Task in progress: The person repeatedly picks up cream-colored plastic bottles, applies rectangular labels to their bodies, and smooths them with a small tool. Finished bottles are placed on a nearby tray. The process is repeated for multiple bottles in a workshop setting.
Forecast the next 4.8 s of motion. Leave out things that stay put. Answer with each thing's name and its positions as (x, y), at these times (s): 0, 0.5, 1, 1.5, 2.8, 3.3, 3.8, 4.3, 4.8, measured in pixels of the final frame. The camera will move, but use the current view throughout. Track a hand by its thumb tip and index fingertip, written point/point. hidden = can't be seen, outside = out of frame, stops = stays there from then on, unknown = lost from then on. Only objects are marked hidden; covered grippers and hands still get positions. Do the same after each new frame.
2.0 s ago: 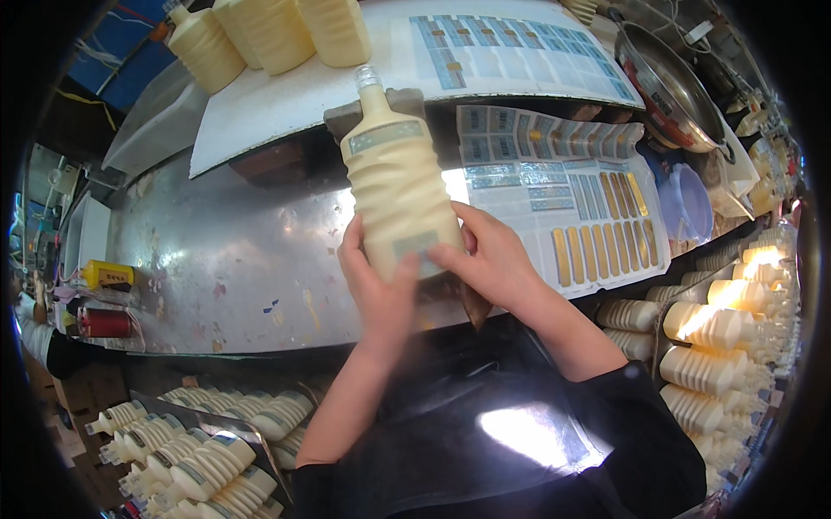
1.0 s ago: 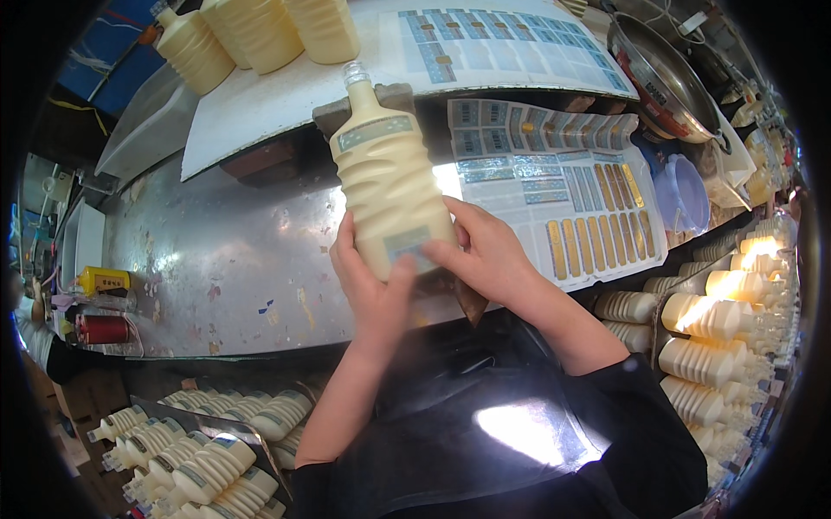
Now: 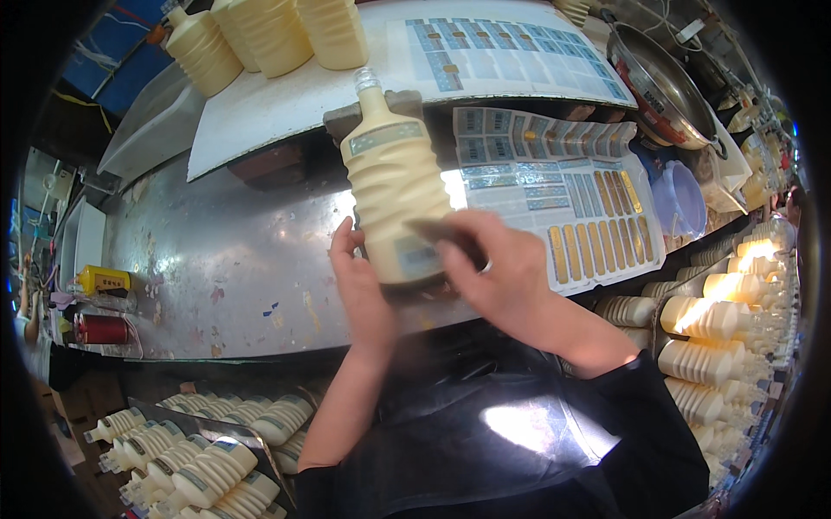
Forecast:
small brown scraper: (444, 239) (454, 239) hidden hidden (424, 242) (431, 209) (439, 170) (439, 126) (441, 125)
left hand: (358, 256)/(346, 220) (399, 236)/(352, 212) (366, 245)/(359, 223) (359, 248)/(363, 227) (387, 242)/(351, 216) (384, 260)/(358, 221) (326, 207)/(337, 187) (354, 154)/(356, 151) (343, 155)/(353, 149)
right hand: (447, 245)/(446, 222) (457, 248)/(461, 212) (428, 289)/(415, 266) (427, 304)/(415, 287) (429, 248)/(434, 221) (439, 290)/(427, 278) (447, 167)/(442, 146) (448, 122)/(452, 97) (447, 130)/(452, 100)

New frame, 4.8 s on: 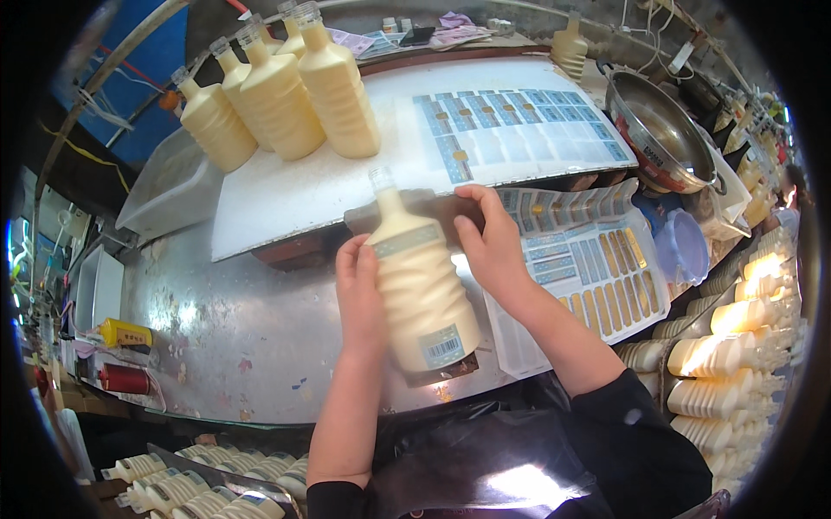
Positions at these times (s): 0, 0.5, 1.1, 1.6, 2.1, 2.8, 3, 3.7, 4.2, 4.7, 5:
cream ribbed bottle: (419, 282) (419, 271) (415, 286) (393, 384) outside outside outside outside outside outside outside
small brown scraper: (453, 215) (457, 225) (462, 237) (479, 244) (359, 255) (263, 358) (267, 372) (278, 354) (304, 323) (307, 335) (318, 344)
left hand: (362, 247)/(371, 239) (345, 252)/(375, 235) (360, 227)/(376, 218) (419, 442)/(391, 425) outside outside outside unknown
right hand: (459, 219)/(462, 189) (380, 288)/(370, 280) (465, 231)/(460, 221) (488, 229)/(478, 212) (361, 242)/(346, 216) (253, 344)/(235, 346) (258, 359)/(241, 362) (267, 341)/(251, 348) (294, 313)/(280, 316) (303, 327)/(288, 329) (313, 332)/(297, 337)

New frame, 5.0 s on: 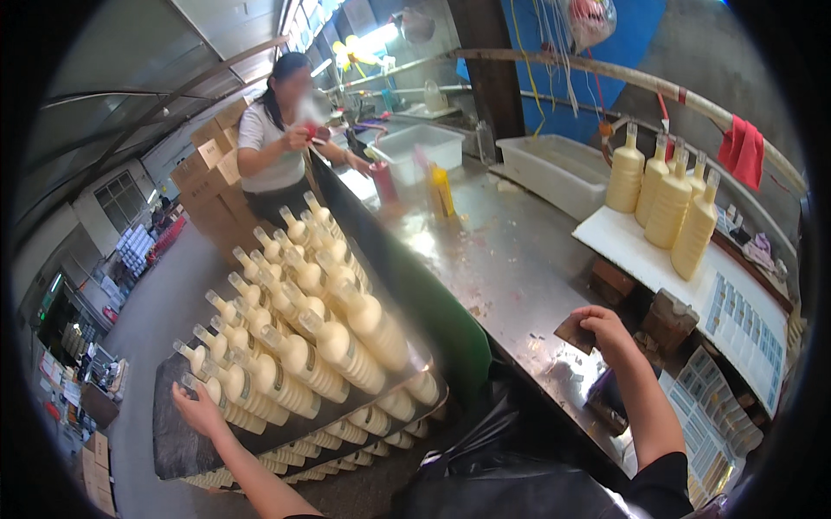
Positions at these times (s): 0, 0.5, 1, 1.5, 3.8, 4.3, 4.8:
cream ribbed bottle: (695, 235) (695, 235) (695, 235) (695, 235) (695, 235) (703, 233) (658, 361)
small brown scraper: (575, 332) (583, 353) (667, 332) (668, 330) (713, 237) (717, 243) (743, 335)
left hand: (196, 385)/(176, 381) (442, 371)/(440, 361) (569, 391)/(576, 376) (593, 408)/(605, 392) (473, 196)/(511, 195) (634, 270)/(638, 247) (667, 364)/(666, 324)
right hand: (582, 324)/(572, 316) (592, 346)/(580, 337) (676, 327)/(664, 316) (678, 324)/(665, 316) (712, 192)/(730, 177) (712, 194)/(725, 183) (739, 284)/(743, 275)

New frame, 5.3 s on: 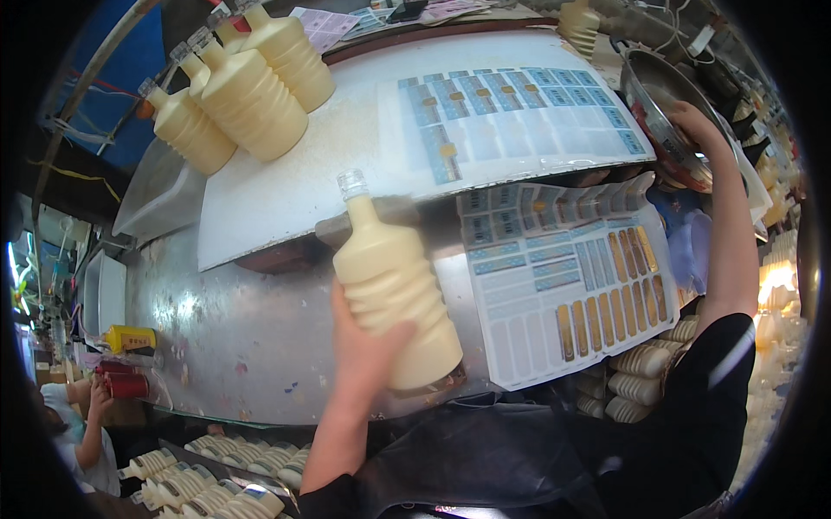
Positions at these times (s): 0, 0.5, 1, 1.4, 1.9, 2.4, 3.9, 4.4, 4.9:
small brown scraper: hidden hidden hidden (625, 347) (597, 380) (573, 405) (460, 309) (461, 319) (459, 317)
gold strip label: (566, 332) (566, 332) (566, 332) (566, 332) (566, 332) (564, 349) (388, 256) stops
left hand: (407, 322)/(346, 269) (411, 344)/(338, 290) (399, 341)/(341, 292) (408, 365)/(363, 337) (472, 398)/(487, 394) (516, 396)/(522, 378) (364, 266)/(350, 262) (360, 263)/(344, 250) (364, 260)/(349, 245)
right hand: (668, 118)/(666, 115) (677, 117)/(678, 128) (605, 171)/(619, 189) (589, 300)/(587, 296) (566, 366)/(565, 356) (556, 371)/(557, 361) (420, 252)/(422, 244) (407, 248)/(404, 234) (405, 249)/(400, 230)

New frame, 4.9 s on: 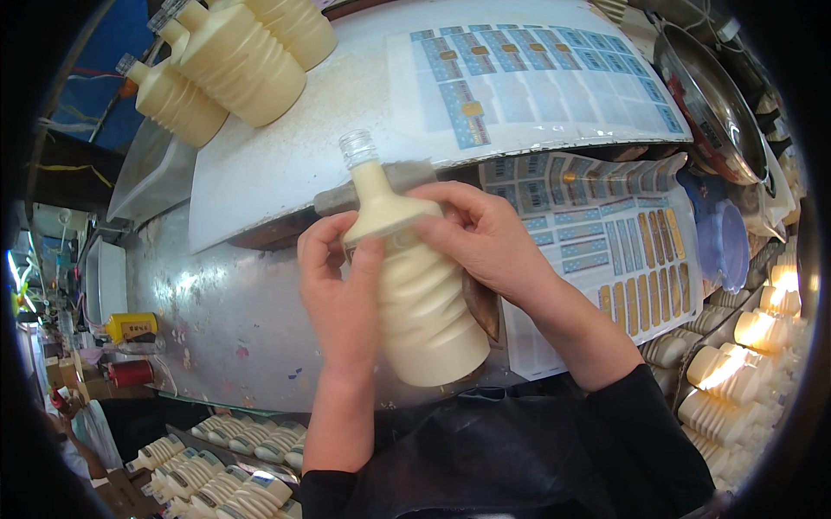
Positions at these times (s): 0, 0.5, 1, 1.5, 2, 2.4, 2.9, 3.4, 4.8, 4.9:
small brown scraper: (482, 306) (485, 302) (486, 300) (493, 291) (489, 297) (490, 298) (491, 295) (487, 297) stops
right hand: (420, 227)/(413, 204) (421, 217)/(411, 198) (422, 221)/(411, 204) (429, 207)/(410, 201) (425, 216)/(410, 200) (424, 218)/(409, 203) (426, 210)/(412, 203) (423, 214)/(408, 204) stops

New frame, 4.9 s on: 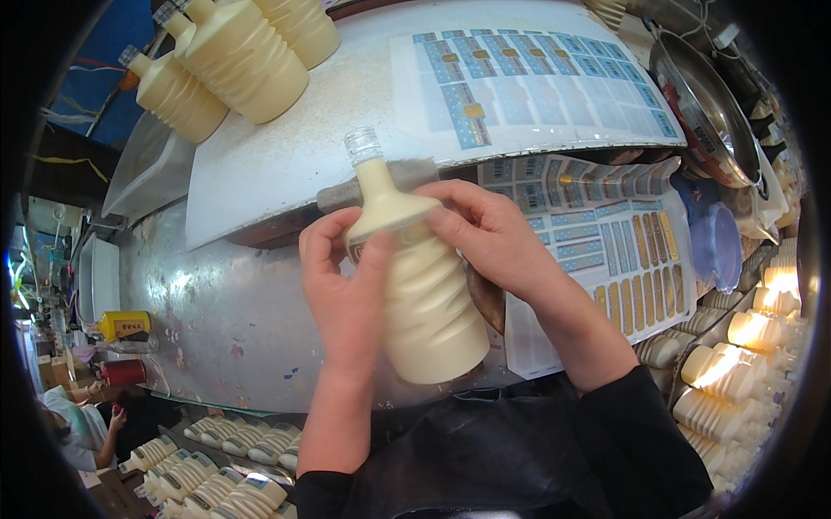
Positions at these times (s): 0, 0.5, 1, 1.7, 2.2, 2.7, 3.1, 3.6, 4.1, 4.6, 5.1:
small brown scraper: (486, 297) (488, 202) (452, 187) (474, 286) (476, 288) (479, 286) (480, 286) (501, 291) (486, 278) stops
gold strip label: (401, 234) (404, 233) (401, 232) (398, 234) (398, 236) (400, 239) (401, 237) (425, 229) stops
left hand: (382, 237)/(357, 218) (382, 236)/(359, 217) (364, 235)/(358, 215) (339, 235)/(359, 216) (347, 234)/(362, 217) (348, 236)/(361, 216) (343, 240)/(355, 212) (421, 275)/(370, 226) (396, 240)/(372, 221) (387, 240)/(374, 222) (383, 239)/(371, 222)
right hand: (429, 216)/(416, 203) (506, 157)/(473, 155) (459, 179)/(463, 152) (426, 218)/(417, 204) (427, 221)/(421, 202) (430, 218)/(421, 201) (437, 218)/(428, 197) (459, 235)/(436, 222) (433, 220)/(435, 199) stops

